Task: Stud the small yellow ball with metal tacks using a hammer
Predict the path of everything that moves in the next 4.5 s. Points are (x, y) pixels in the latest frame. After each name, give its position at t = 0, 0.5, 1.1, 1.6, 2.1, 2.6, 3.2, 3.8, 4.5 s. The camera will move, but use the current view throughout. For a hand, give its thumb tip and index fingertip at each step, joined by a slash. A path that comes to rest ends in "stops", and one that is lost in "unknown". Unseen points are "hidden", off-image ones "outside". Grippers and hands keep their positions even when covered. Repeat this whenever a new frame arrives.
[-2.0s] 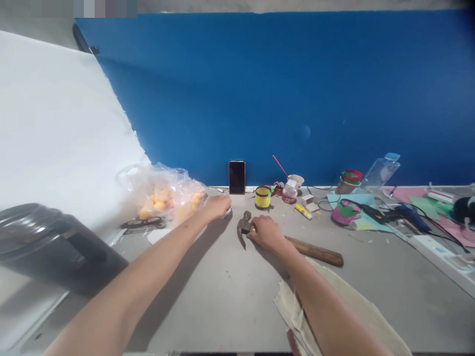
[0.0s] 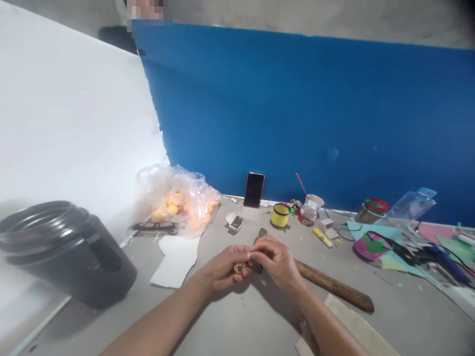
small yellow studded ball: (238, 267) hidden hidden (244, 242) (248, 244) (248, 241) (250, 245) stops
small metal tack: (249, 253) (251, 247) (250, 251) (255, 247) (261, 243) (261, 242) (258, 244) stops
left hand: (256, 257)/(252, 260) (255, 248)/(250, 253) (254, 254)/(247, 257) (251, 245)/(249, 233) (256, 250)/(252, 234) (253, 245)/(252, 233) (257, 250)/(253, 237) (259, 254)/(257, 240) (258, 256)/(255, 242)
right hand: (252, 252)/(251, 256) (251, 249)/(254, 254) (250, 255)/(250, 256) (261, 241)/(263, 243) (263, 244)/(264, 243) (263, 244)/(263, 243) (260, 247)/(261, 246) (258, 249)/(259, 249) (258, 251)/(259, 252)

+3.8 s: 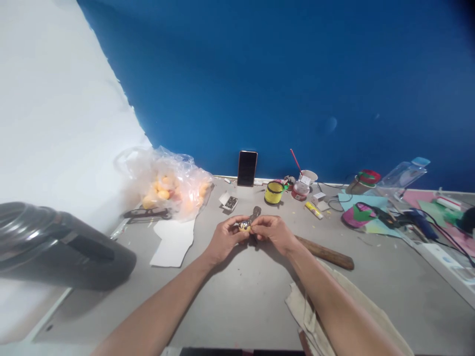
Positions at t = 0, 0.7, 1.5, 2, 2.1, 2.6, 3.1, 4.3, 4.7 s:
small yellow studded ball: (244, 226) (244, 228) (246, 229) (246, 228) (246, 228) (243, 225) (234, 220) (239, 224) (236, 225)
left hand: (252, 233)/(249, 219) (251, 234)/(248, 221) (250, 232)/(248, 225) (254, 236)/(246, 222) (254, 235)/(248, 221) (245, 225)/(246, 215) (236, 218)/(236, 209) (246, 229)/(243, 219) (243, 231)/(241, 220)
right hand: (250, 229)/(252, 228) (250, 230)/(252, 230) (250, 229)/(252, 230) (250, 228)/(255, 229) (250, 228)/(255, 230) (262, 227)/(265, 222) (265, 219)/(266, 222) (261, 221)/(261, 216) (257, 225)/(259, 224)

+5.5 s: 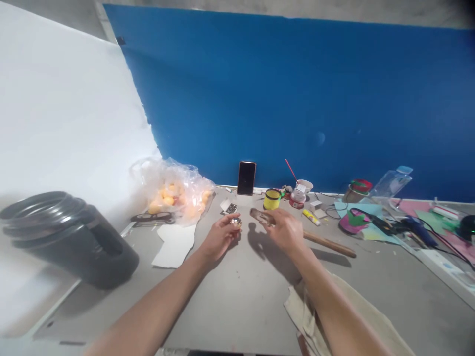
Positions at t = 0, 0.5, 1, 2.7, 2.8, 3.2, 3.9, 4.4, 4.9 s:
claw hammer with wooden handle: (307, 235) (302, 237) (295, 235) stops
small yellow studded ball: (235, 222) (231, 225) (221, 222) (220, 219) (220, 220) (220, 220) (233, 218) (235, 218) (237, 224)
small metal tack: hidden hidden hidden hidden hidden (226, 208) (248, 215) (248, 217) (246, 221)
left hand: (240, 226)/(240, 216) (231, 217)/(236, 216) (224, 211)/(224, 214) (224, 206)/(225, 214) (225, 207)/(225, 214) (224, 206)/(225, 213) (232, 215)/(236, 209) (240, 223)/(239, 211) (243, 227)/(241, 215)
right hand: (266, 221)/(264, 214) (262, 226)/(260, 222) (265, 220)/(262, 225) unknown

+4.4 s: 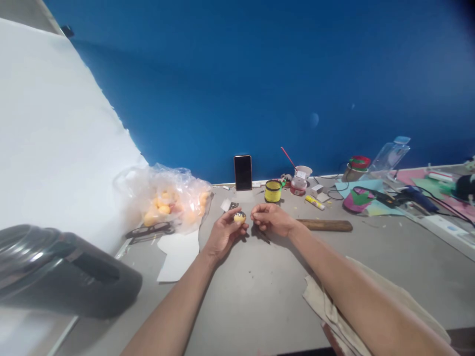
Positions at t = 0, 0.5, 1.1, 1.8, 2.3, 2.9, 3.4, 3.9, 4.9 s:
small yellow studded ball: (239, 218) (242, 223) (244, 223) stops
small metal tack: (252, 215) (251, 218) (248, 221) (247, 221) (247, 223) (247, 224) (249, 220) (248, 221) (249, 224)
left hand: (245, 222)/(241, 209) (248, 226)/(244, 213) (251, 229)/(247, 216) (251, 231)/(246, 218) (251, 231)/(248, 219) (249, 231)/(245, 219) (251, 229)/(244, 218) (250, 230)/(245, 216) (254, 233)/(248, 220)
right hand: (253, 217)/(254, 218) (251, 219)/(254, 220) (249, 224)/(250, 223) (248, 225)/(250, 224) (249, 226)/(250, 226) (246, 226)/(248, 225) (247, 220)/(249, 222) (247, 222)/(249, 223) (248, 227)/(253, 225)

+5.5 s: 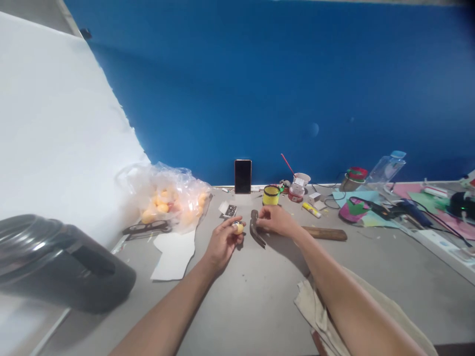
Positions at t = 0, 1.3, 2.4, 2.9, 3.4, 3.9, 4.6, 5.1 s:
small yellow studded ball: (237, 227) (237, 228) (230, 225) (231, 225) (231, 228) (227, 233) stops
left hand: (241, 226)/(242, 218) (244, 233)/(241, 222) (227, 219)/(232, 217) (228, 219)/(234, 215) (228, 217)/(235, 220) (230, 217)/(231, 227) (224, 212)/(230, 226) (229, 214)/(229, 227)
right hand: (258, 223)/(262, 221) (250, 221)/(250, 218) (263, 232)/(263, 226) (261, 217)/(262, 221) stops

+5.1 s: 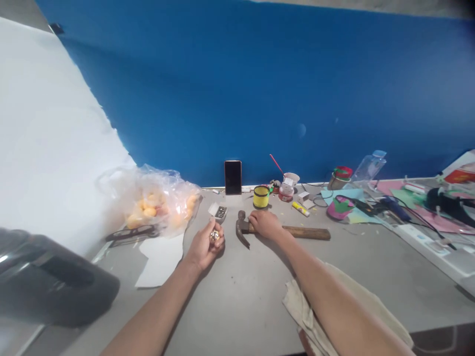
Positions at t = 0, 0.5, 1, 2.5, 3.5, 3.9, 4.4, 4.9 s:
small yellow studded ball: (215, 235) (218, 235) (220, 228) (215, 221) (211, 219) (211, 220) stops
left hand: (218, 217)/(219, 229) (224, 230)/(220, 227) (219, 227)/(223, 218) (226, 222)/(216, 219) (218, 217)/(211, 216) (219, 217)/(212, 216) stops
right hand: (251, 217)/(253, 221) (252, 216)/(253, 222) (252, 216)/(254, 222) (252, 214)/(253, 218) (223, 213)/(222, 214) stops

